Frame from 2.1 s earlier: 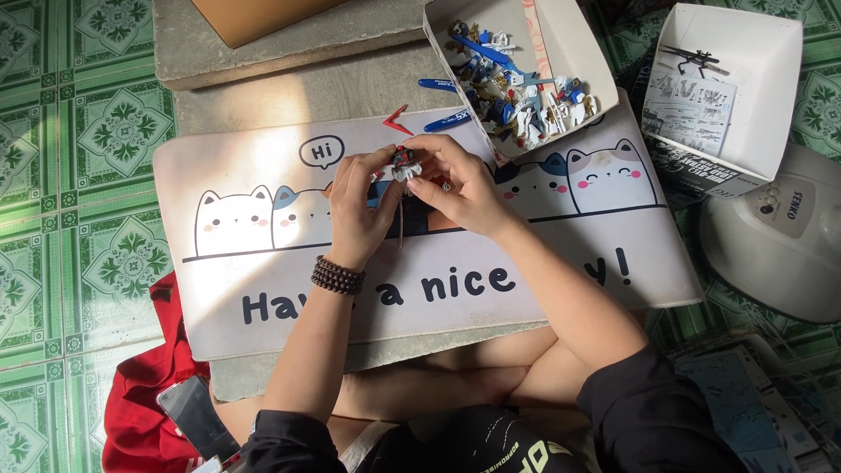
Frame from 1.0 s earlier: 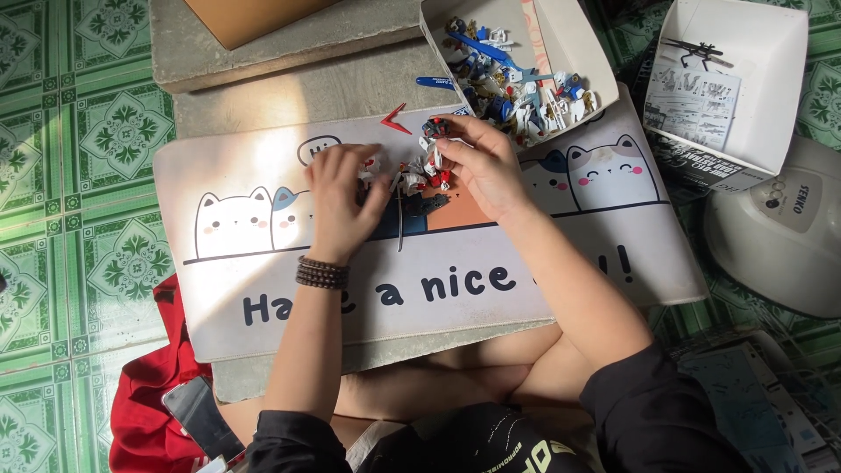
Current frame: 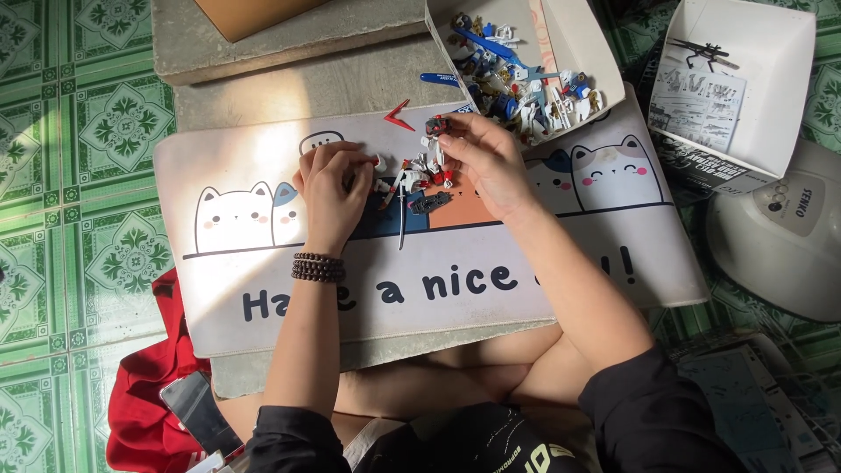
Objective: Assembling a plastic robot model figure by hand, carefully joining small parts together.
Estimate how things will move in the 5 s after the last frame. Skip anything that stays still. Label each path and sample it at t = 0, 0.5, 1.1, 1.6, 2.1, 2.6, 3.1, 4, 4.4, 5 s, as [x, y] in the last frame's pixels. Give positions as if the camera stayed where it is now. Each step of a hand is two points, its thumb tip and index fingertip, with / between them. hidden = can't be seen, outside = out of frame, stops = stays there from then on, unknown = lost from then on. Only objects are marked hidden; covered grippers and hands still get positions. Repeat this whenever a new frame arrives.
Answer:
white, red and dark grey robot torso: [435, 133] [424, 143] [419, 150] [415, 158] [415, 160] [416, 162] [417, 166] [414, 166] [421, 159] [416, 154]
white and red robot arm: [376, 163] [372, 147] [385, 151] [394, 154] stops
left hand: [365, 166]/[372, 159] [358, 144]/[364, 140] [371, 149]/[377, 133] [393, 161]/[391, 136] [403, 167]/[400, 144] [401, 166]/[400, 144] [402, 168]/[400, 151] [400, 172]/[396, 168] [403, 166]/[403, 144] [403, 167]/[397, 142]
right hand: [444, 139]/[440, 119] [431, 149]/[426, 119] [419, 173]/[417, 127] [427, 157]/[416, 133] [425, 163]/[416, 140] [426, 162]/[413, 140] [426, 163]/[410, 146] [423, 165]/[405, 145] [409, 179]/[410, 130] [427, 156]/[415, 133]

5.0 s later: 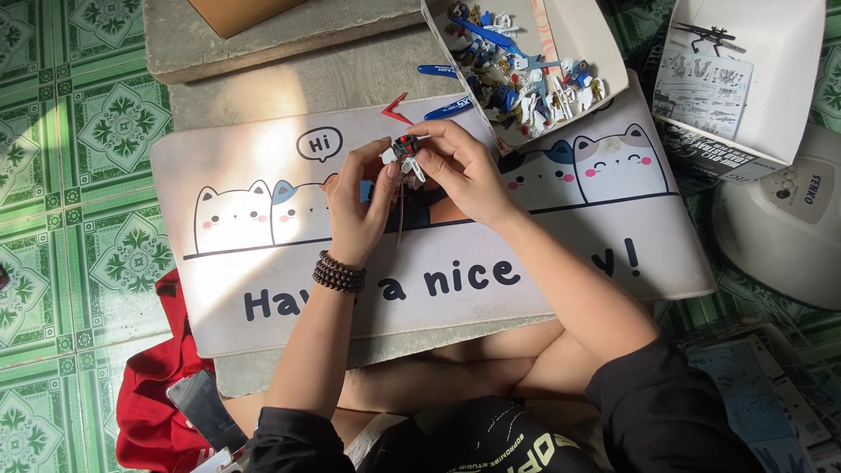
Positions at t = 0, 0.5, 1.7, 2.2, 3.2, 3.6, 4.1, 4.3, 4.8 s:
white, red and dark grey robot torso: [407, 151] [402, 157] [338, 134] [339, 139] [344, 139] [353, 144] [386, 159] [385, 158] [393, 162]
white and red robot arm: [389, 156] [382, 172] [333, 151] [338, 156] [347, 156] [339, 151] [365, 154] [364, 153] [372, 158]
white and red robot arm: hidden hidden hidden [428, 162] [435, 162] [442, 149] [419, 163] [416, 161] [415, 167]
left hand: [395, 165]/[388, 139] [406, 172]/[393, 136] [323, 150]/[328, 121] [324, 142]/[329, 125] [335, 148]/[336, 129] [342, 149]/[344, 129] [371, 160]/[373, 140] [371, 160]/[373, 139] [382, 163]/[381, 142]
right hand: [419, 152]/[406, 129] [416, 157]/[408, 135] [419, 158]/[408, 156] [438, 160]/[425, 143] [440, 163]/[440, 152] [442, 144]/[430, 137] [429, 155]/[411, 139] [428, 157]/[411, 141] [423, 161]/[407, 146]

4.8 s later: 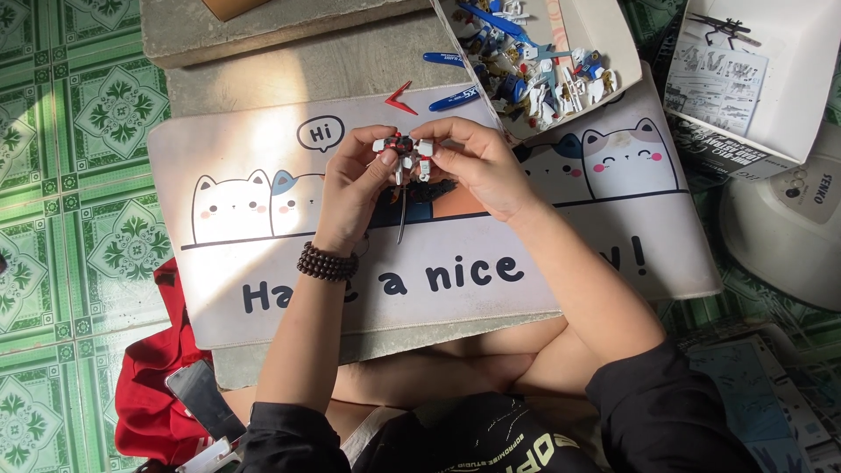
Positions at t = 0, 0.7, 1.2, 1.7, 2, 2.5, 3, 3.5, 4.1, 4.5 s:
white and red robot arm: [424, 156] [422, 149] [412, 136] [412, 133] [409, 133] [409, 135] [409, 138] [407, 138] [412, 138] [415, 143]
right hand: [432, 150]/[416, 134] [425, 139]/[425, 134] [417, 153]/[417, 129] [414, 151]/[412, 130] [412, 153]/[413, 135] [412, 151]/[413, 136] [411, 155]/[412, 140] [410, 153]/[412, 139] [413, 154]/[404, 119] [412, 155]/[400, 128]

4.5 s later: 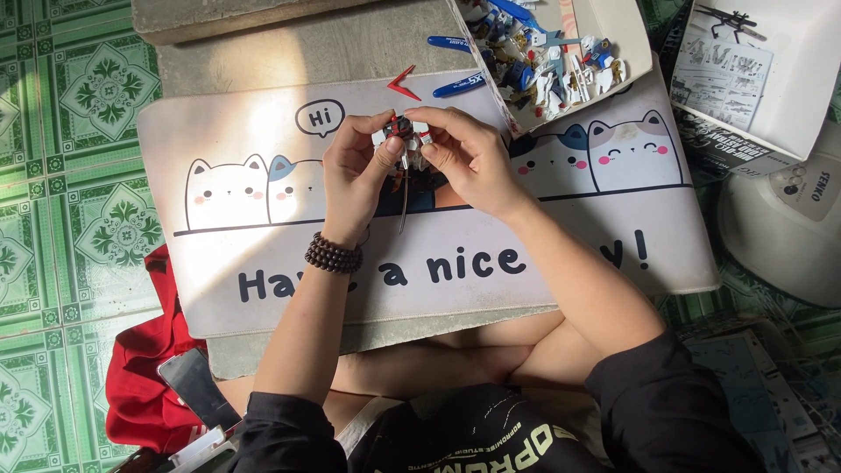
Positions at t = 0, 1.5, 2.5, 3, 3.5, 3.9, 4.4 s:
right hand: [419, 145]/[407, 116] [424, 148]/[420, 122] [424, 141]/[416, 112] [423, 137]/[417, 106] [426, 140]/[422, 111] [425, 138]/[420, 109] [437, 136]/[428, 109]

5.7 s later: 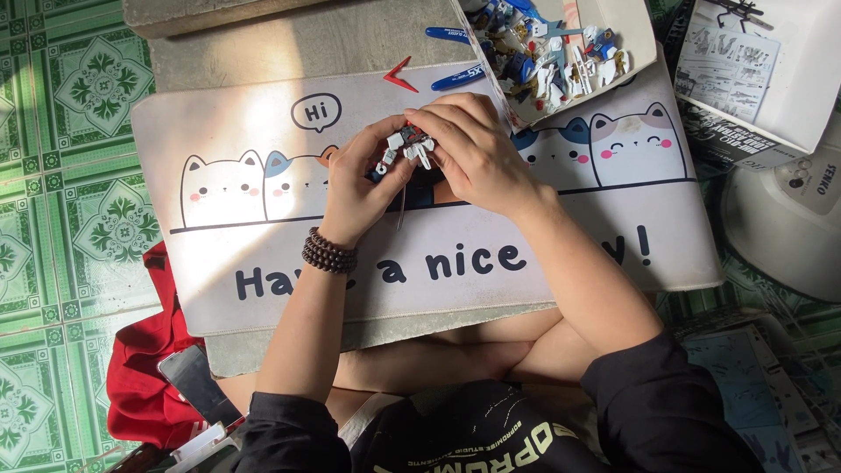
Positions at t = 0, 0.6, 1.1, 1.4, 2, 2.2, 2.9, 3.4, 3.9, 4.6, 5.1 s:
white, red and dark grey robot torso: [417, 143] [422, 117] [419, 119] [418, 118] [417, 124] [418, 124] [424, 130] [424, 136] [421, 125] [408, 110] [404, 110]
white and red robot arm: [389, 152] [395, 120] [392, 119] [397, 118] [395, 125] [396, 125] [404, 137] [406, 143] [403, 137] [386, 117] [383, 117]
white and red robot arm: hidden hidden [442, 127] [444, 123] [442, 128] [443, 129] hidden hidden [443, 119] [431, 107] [429, 106]
left hand: [413, 158]/[402, 120] [414, 156]/[394, 102] [396, 137]/[390, 112] [397, 138]/[391, 109] [400, 142]/[385, 129] [398, 142]/[388, 132] [419, 167]/[400, 105] [426, 175]/[405, 119] [423, 167]/[400, 112] [403, 143]/[385, 96] [400, 141]/[381, 95]
right hand: [433, 136]/[406, 113] [443, 124]/[422, 90] [438, 132]/[423, 91] [437, 133]/[424, 93] [430, 138]/[422, 98] [430, 141]/[423, 100] [448, 123]/[421, 106] [449, 128]/[419, 112] [443, 136]/[425, 96] [441, 131]/[425, 92] [437, 133]/[438, 95]

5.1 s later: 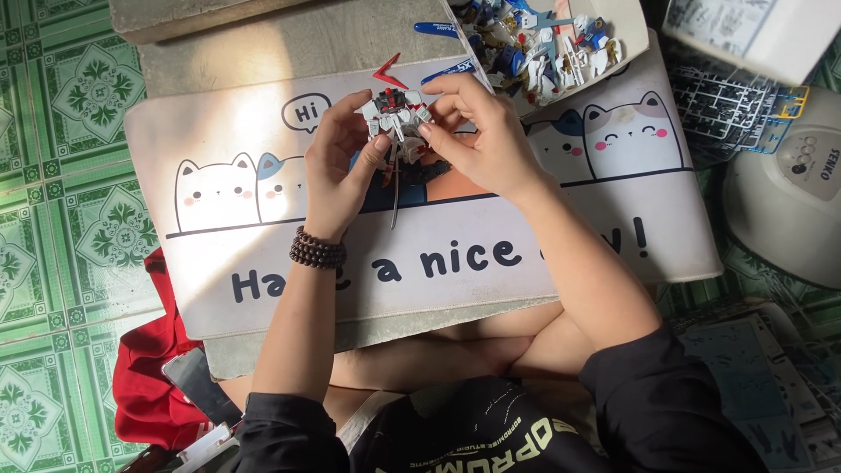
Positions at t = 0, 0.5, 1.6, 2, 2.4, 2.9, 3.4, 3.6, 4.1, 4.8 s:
white, red and dark grey robot torso: [392, 110] [392, 108] [392, 105] [420, 102] [434, 91] [446, 78] [438, 82] [433, 86] [421, 96] [406, 121]
white and red robot arm: [371, 118] [369, 117] [370, 113] [396, 110] [410, 96] [420, 84] [412, 89] [407, 95] [398, 109] [380, 120]
white and red robot arm: [417, 105] [414, 101] [418, 101] [443, 99] [460, 89] [471, 76] [463, 78] [457, 85] [445, 94] [428, 124]
small white and red robot head piece: hidden hidden hidden hidden [390, 171] [385, 170] [366, 124] [371, 121] [392, 166] hidden
left hand: [389, 141]/[368, 95] [387, 140]/[366, 94] [386, 141]/[368, 88] [354, 131]/[367, 100] [373, 164]/[377, 133] [372, 168]/[376, 141] [370, 139]/[364, 120] [356, 129]/[354, 117] [381, 156]/[376, 106] [383, 147]/[368, 92]
right hand: [425, 132]/[424, 94] [430, 125]/[424, 100] [418, 128]/[427, 91] [425, 115]/[419, 79] [442, 98]/[442, 59] [456, 84]/[446, 52] [448, 89]/[438, 58] [443, 94]/[435, 55] [431, 103]/[419, 71] [404, 147]/[396, 95]

